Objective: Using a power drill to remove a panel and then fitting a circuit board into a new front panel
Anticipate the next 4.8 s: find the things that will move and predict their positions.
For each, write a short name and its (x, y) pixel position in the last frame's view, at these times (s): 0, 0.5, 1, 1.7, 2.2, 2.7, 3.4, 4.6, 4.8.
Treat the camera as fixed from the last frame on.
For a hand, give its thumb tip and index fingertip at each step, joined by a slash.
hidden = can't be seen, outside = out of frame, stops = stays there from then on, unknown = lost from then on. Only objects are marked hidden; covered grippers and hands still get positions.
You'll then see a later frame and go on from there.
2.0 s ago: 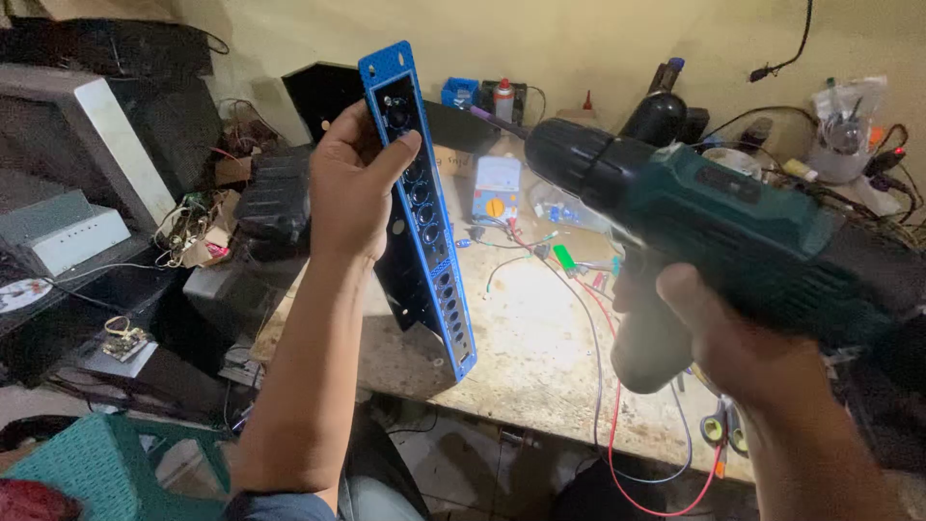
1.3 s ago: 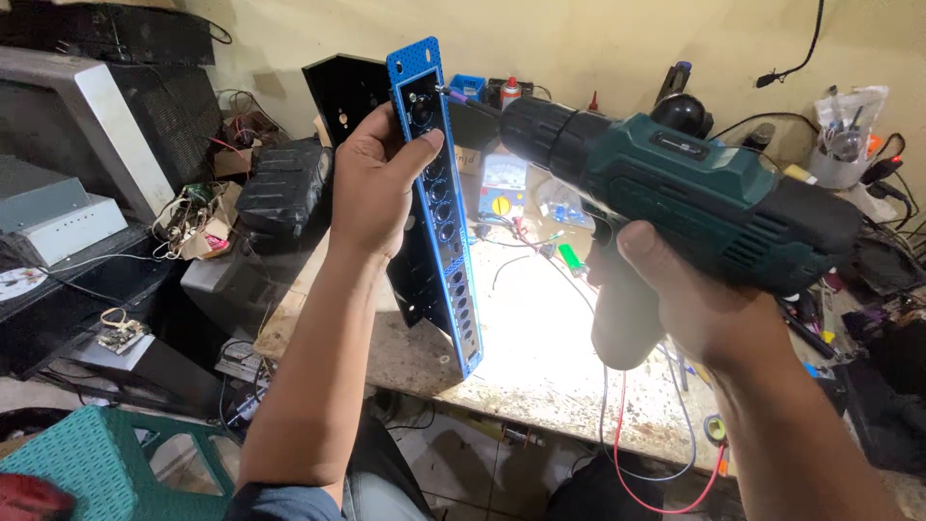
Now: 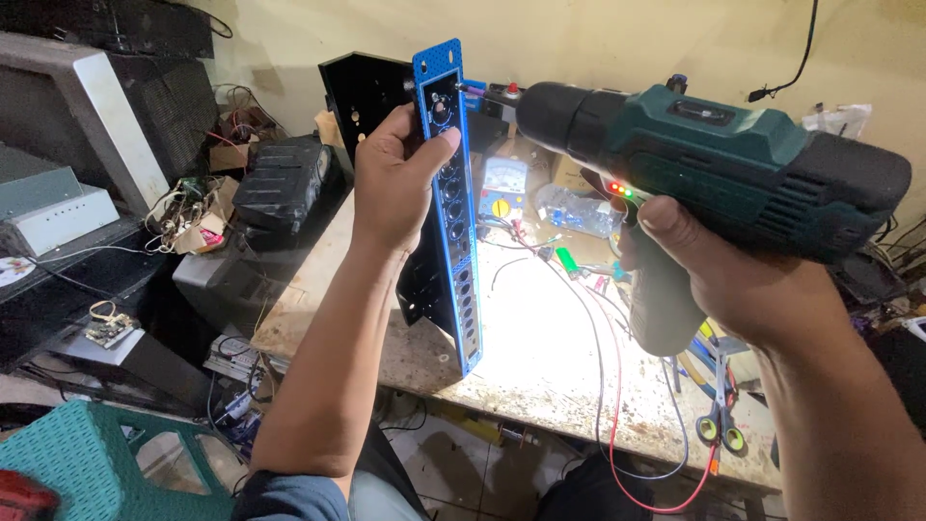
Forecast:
teal and black cordless drill: (694, 174) (692, 169) (692, 166) (755, 302) (756, 423) (698, 410) (743, 448) (696, 186) (692, 183)
black metal chassis with blue front panel: (437, 217) (439, 216) (442, 214) (446, 221) (433, 222) (417, 213) (407, 199) (441, 211) (439, 212)
left hand: (452, 131)/(459, 117) (455, 130)/(464, 113) (455, 129)/(462, 114) (469, 121)/(460, 104) (466, 133)/(434, 117) (462, 150)/(424, 141) (566, 352)/(572, 349) (435, 109)/(445, 93) (438, 104)/(446, 92)
right hand: (651, 203)/(645, 188) (660, 196)/(657, 167) (659, 191)/(656, 170) (725, 330)/(778, 260) (725, 429)/(733, 412) (667, 409)/(670, 429) (719, 454)/(698, 460) (663, 212)/(659, 183) (658, 206)/(645, 194)

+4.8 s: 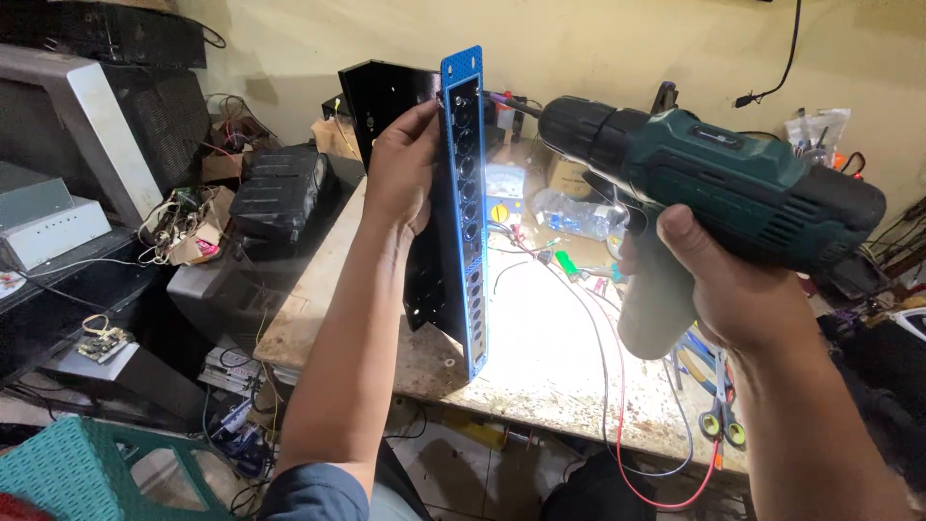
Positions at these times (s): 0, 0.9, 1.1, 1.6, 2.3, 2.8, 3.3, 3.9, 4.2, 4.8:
teal and black cordless drill: (699, 184) (691, 183) (688, 186) (692, 184) (693, 185) (707, 160) (705, 159) stops
left hand: (447, 112)/(453, 100) (455, 98)/(460, 85) (458, 95)/(465, 85) (460, 97)/(465, 84) (432, 105)/(455, 95) (470, 114)/(478, 138) (478, 110)/(480, 103) (473, 110)/(481, 132) (472, 110)/(481, 120) (473, 111)/(479, 113)
right hand: (669, 206)/(653, 195) (663, 206)/(652, 182) (657, 208)/(632, 199) (661, 209)/(657, 175) (664, 210)/(664, 173) (680, 192)/(672, 169) (652, 203)/(650, 224) (654, 190)/(652, 184) (701, 179)/(705, 157) (678, 187)/(650, 182)

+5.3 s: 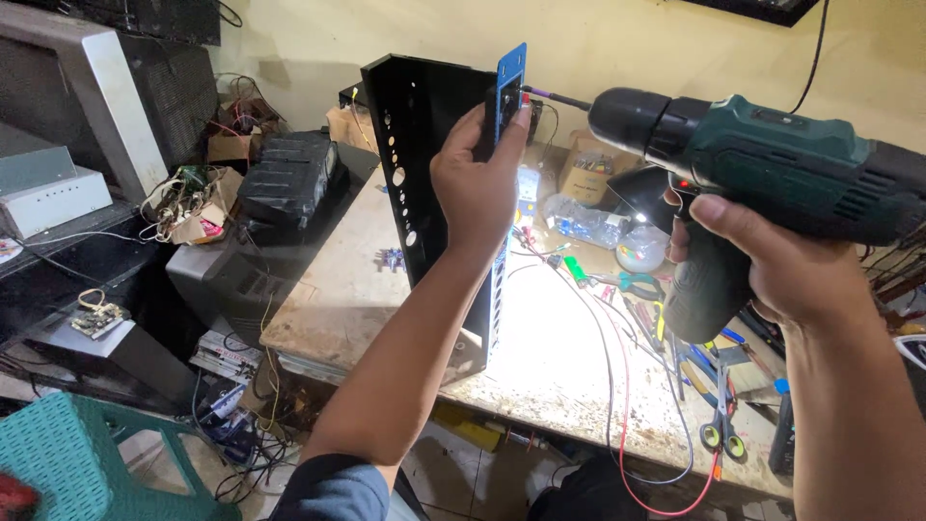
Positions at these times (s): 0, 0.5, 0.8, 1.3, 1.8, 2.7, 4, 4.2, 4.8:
left hand: (523, 112)/(522, 101) (519, 108)/(529, 111) (517, 108)/(526, 112) (516, 110)/(526, 120) (516, 111)/(521, 110) (515, 110)/(521, 127) (514, 111)/(521, 131) (515, 111)/(522, 133) (518, 112)/(524, 114)
right hand: (697, 202)/(688, 205) (704, 196)/(681, 194) (704, 201)/(696, 179) (746, 195)/(731, 151) (745, 197)/(715, 170) (700, 203)/(684, 195) (750, 196)/(706, 169) (746, 198)/(711, 163) (727, 203)/(701, 171)

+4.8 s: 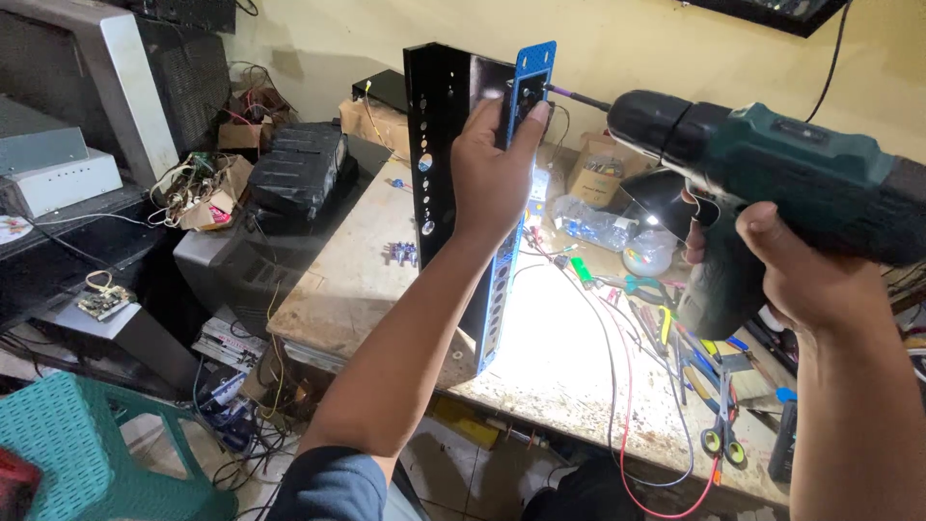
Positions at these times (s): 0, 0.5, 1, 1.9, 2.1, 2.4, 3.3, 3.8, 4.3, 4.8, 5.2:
teal and black cordless drill: (770, 177) (759, 185) (758, 181) (762, 176) (767, 177) (766, 190) (754, 190) (755, 189) (761, 178) (755, 186) (751, 191)
left hand: (540, 108)/(544, 110) (542, 113)/(540, 100) (543, 113)/(540, 100) (528, 110)/(532, 95) (525, 108)/(532, 93) (526, 111)/(522, 88) stops
right hand: (745, 206)/(719, 174) (736, 222)/(703, 200) (733, 217)/(708, 187) (737, 209)/(698, 216) (737, 213)/(704, 201) (721, 230)/(703, 216) (722, 230)/(696, 216) (719, 225)/(697, 241) (742, 226)/(700, 217) (726, 227)/(694, 226) (720, 227)/(694, 233)

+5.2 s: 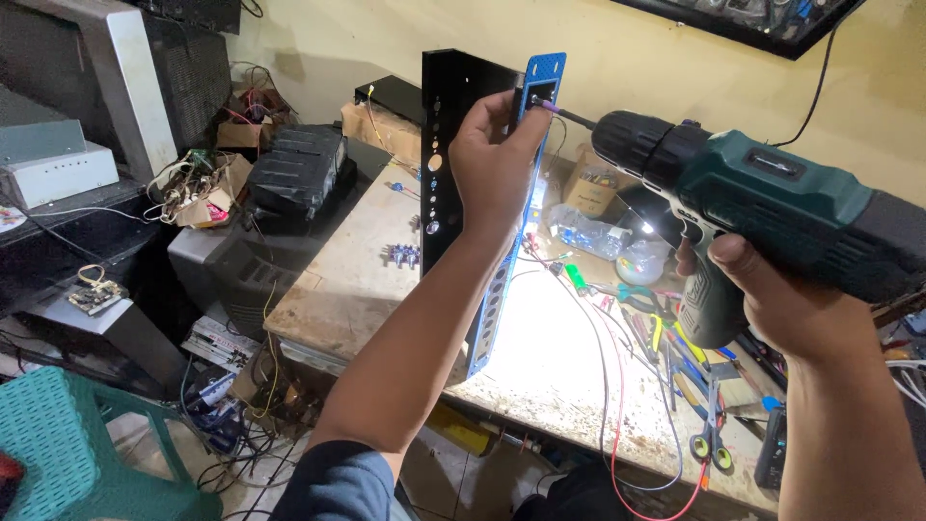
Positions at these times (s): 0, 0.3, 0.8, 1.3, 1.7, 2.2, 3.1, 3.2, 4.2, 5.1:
teal and black cordless drill: (748, 200) (748, 199) (747, 191) (744, 194) (748, 186) (795, 357) outside outside outside outside
black metal chassis with blue front panel: (469, 213) (469, 214) (466, 213) (467, 213) (465, 213) (473, 213) (481, 293) (482, 316) (499, 343) (489, 346)
left hand: (545, 109)/(534, 95) (543, 109)/(532, 95) (536, 110)/(538, 92) (535, 110)/(529, 94) (535, 111)/(530, 95) (539, 158)/(522, 132) (455, 370)/(460, 362) (449, 389)/(462, 381) (418, 413)/(426, 389) (411, 427)/(411, 394)
right hand: (719, 232)/(693, 239) (717, 235)/(696, 215) (714, 226)/(694, 222) (710, 230)/(694, 216) (714, 223)/(695, 208) (760, 403)/(755, 340) outside/(692, 514) outside/(685, 520) outside outside

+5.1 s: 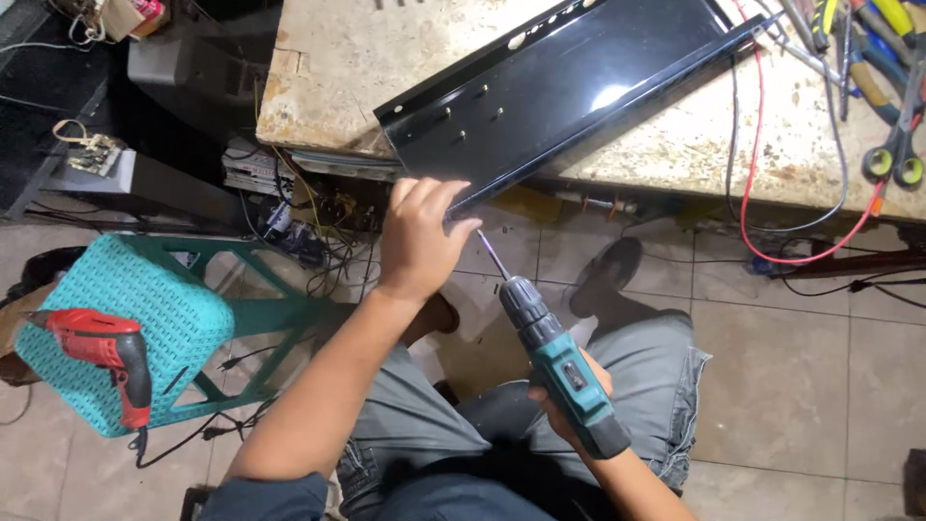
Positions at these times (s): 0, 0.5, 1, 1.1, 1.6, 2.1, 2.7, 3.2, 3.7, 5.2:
teal and black cordless drill: (564, 369) (537, 358) (541, 353) (541, 353) (638, 380) (727, 370) (647, 357) (600, 360) (559, 366) (536, 367)
black metal chassis with blue front panel: (564, 90) (565, 92) (555, 90) (555, 89) (523, 96) (490, 85) (540, 99) (576, 79) (585, 99) (572, 98)
left hand: (476, 223)/(466, 185) (454, 229)/(439, 210) (451, 223)/(437, 212) (449, 223)/(438, 211) (477, 232)/(451, 196) (475, 203)/(458, 159) (546, 169)/(556, 169) (516, 209)/(512, 161) (460, 250)/(450, 218) (464, 236)/(454, 229)
right hand: (528, 394)/(543, 373) (501, 378)/(517, 363) (505, 371)/(522, 362) (504, 368)/(521, 358) (611, 392)/(595, 376) (715, 370)/(686, 362) (628, 373)/(610, 377) (572, 382)/(582, 375) (529, 381)/(548, 373) (513, 378)/(537, 341)

